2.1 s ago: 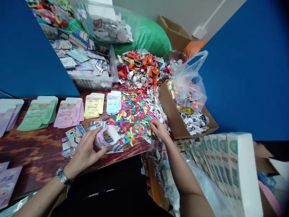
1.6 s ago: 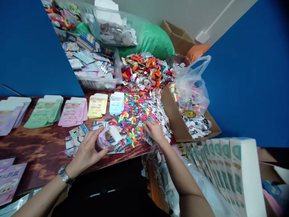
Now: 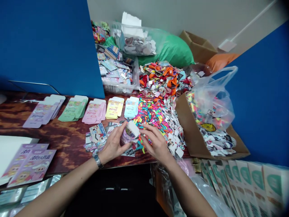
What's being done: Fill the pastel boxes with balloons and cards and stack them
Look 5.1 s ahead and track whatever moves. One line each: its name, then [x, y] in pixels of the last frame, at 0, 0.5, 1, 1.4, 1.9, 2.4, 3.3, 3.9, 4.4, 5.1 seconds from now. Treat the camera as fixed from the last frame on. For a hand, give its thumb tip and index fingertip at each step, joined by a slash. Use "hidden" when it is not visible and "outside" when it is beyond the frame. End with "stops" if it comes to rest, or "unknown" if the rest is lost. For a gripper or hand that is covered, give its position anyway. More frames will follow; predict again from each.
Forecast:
purple cartoon box: [129, 133] [127, 136] [125, 133] [129, 132] [131, 134] [129, 134] [121, 135] [119, 139] stops
orange balloon packet: hidden hidden hidden hidden hidden hidden [124, 126] [126, 135] [121, 131] hidden
left hand: [130, 142]/[127, 122] [126, 142]/[127, 127] [124, 141]/[123, 125] [127, 140]/[127, 125] [130, 142]/[129, 126] [128, 142]/[128, 126] [129, 140]/[118, 121] [125, 143]/[118, 124] stops
right hand: [142, 138]/[137, 131] [139, 134]/[137, 123] [157, 95]/[156, 93] [154, 92]/[155, 92] [160, 94]/[159, 94] [158, 95]/[156, 97] [132, 121]/[128, 115] [130, 132]/[125, 132] [124, 138]/[121, 134] [125, 145]/[122, 137]

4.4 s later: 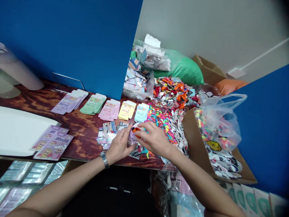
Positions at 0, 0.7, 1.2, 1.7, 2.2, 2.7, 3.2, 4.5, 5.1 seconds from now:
purple cartoon box: [134, 136] [135, 135] [135, 136] [134, 138] [132, 137] [129, 138] [121, 140] [74, 145] [74, 145]
purple cartoon box: hidden hidden hidden hidden hidden hidden hidden [71, 100] [105, 112]
left hand: [134, 143]/[133, 124] [135, 143]/[135, 125] [134, 144]/[136, 127] [134, 144]/[134, 126] [133, 143]/[130, 123] [131, 144]/[127, 124] [122, 146]/[120, 125] [81, 104]/[66, 96] [104, 120]/[100, 105]
right hand: [138, 136]/[136, 133] [138, 143]/[136, 136] [134, 144]/[133, 137] [141, 136]/[138, 128] [139, 137]/[133, 134] [136, 141]/[137, 127] [126, 144]/[130, 127] [126, 148]/[124, 135] [122, 134]/[121, 120]

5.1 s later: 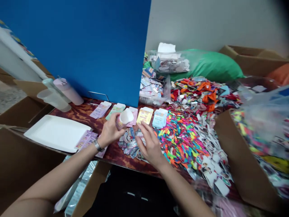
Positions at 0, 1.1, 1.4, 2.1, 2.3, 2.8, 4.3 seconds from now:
purple cartoon box: [124, 119] [142, 136] [139, 135] [133, 134] [135, 136] [141, 139] [153, 146]
shiny printed card: hidden hidden hidden [153, 145] [153, 145] [152, 139] hidden
left hand: [124, 126]/[120, 113] [142, 143]/[141, 123] [141, 141]/[143, 124] [139, 144]/[133, 125] [140, 146]/[135, 127] [139, 145]/[141, 133] [152, 152]/[153, 136]
right hand: [138, 139]/[137, 126] [147, 143]/[144, 131] [144, 144]/[142, 131] [152, 152]/[152, 140] [153, 150]/[153, 144] [159, 138]/[155, 137] [189, 152]/[188, 150]

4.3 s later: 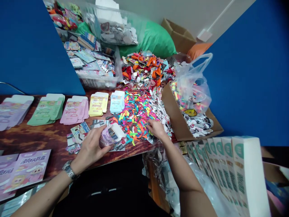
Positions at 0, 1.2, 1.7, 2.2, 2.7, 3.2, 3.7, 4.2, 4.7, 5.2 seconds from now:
purple cartoon box: [111, 135] [115, 128] [110, 128] [109, 127] [112, 129] [112, 128] [113, 128] [110, 125] [105, 127] [102, 129]
small clear trinket packet: hidden hidden hidden hidden hidden hidden hidden [128, 85] [101, 116] [102, 118]
left hand: [111, 142]/[107, 126] [119, 137]/[110, 117] [114, 136]/[104, 116] [112, 135]/[104, 115] [114, 137]/[106, 118] [115, 136]/[108, 117] [116, 137]/[108, 116] [114, 134]/[104, 114] [114, 133]/[98, 114] [110, 135]/[95, 116]
right hand: [146, 125]/[146, 124] [125, 129]/[120, 125] [141, 92]/[141, 91] [143, 87]/[144, 89] [140, 94]/[139, 93] [136, 89]/[136, 91] [130, 93]/[134, 93] [130, 86]/[132, 85] [104, 116]/[101, 112] [107, 116]/[103, 113]

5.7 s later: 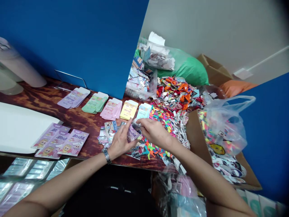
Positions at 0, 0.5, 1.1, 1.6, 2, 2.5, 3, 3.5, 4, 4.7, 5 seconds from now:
purple cartoon box: [133, 132] [135, 132] [135, 133] [135, 137] [134, 137] [129, 139] [82, 137] [81, 141] stops
purple cartoon box: hidden hidden hidden hidden hidden hidden hidden hidden [77, 97] [122, 116] [130, 126]
left hand: [138, 138]/[131, 119] [139, 140]/[133, 120] [139, 143]/[135, 123] [138, 145]/[137, 127] [137, 143]/[133, 122] [131, 144]/[131, 124] [87, 142]/[88, 127] [83, 108]/[73, 95] [87, 102]/[74, 92] [121, 124]/[118, 108] [129, 134]/[131, 122]
right hand: [143, 128]/[137, 124] [142, 126]/[138, 123] [146, 134]/[140, 132] [144, 136]/[138, 131] [141, 135]/[137, 132] [135, 142]/[135, 131] [116, 146]/[116, 132] [120, 149]/[117, 136] [121, 151]/[116, 140] [123, 125]/[122, 115] [141, 126]/[136, 120]

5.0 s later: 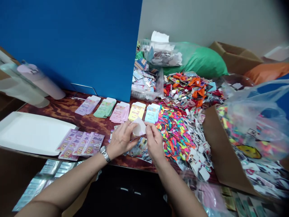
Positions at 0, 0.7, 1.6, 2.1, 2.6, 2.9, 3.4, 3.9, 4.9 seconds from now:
purple cartoon box: [137, 128] [136, 130] [126, 126] [136, 135] [140, 137] [142, 135] [145, 138] [144, 138] [150, 139]
shiny printed card: hidden hidden [144, 140] [144, 139] [150, 131] hidden hidden hidden hidden
small white packet: hidden hidden hidden hidden hidden hidden [194, 163] [203, 143] hidden
left hand: [137, 136]/[137, 124] [137, 138]/[133, 118] [136, 136]/[129, 119] [138, 148]/[138, 127] [142, 144]/[140, 130] [143, 144]/[139, 128] [146, 147]/[144, 129] [145, 147]/[143, 130] [147, 145]/[147, 130]
right hand: [147, 128]/[143, 122] [142, 132]/[136, 127] [143, 140]/[145, 128] [152, 136]/[150, 131] [158, 134]/[153, 129] [179, 143]/[175, 136] [194, 166]/[197, 159] [201, 140]/[198, 141] [177, 139]/[176, 141]

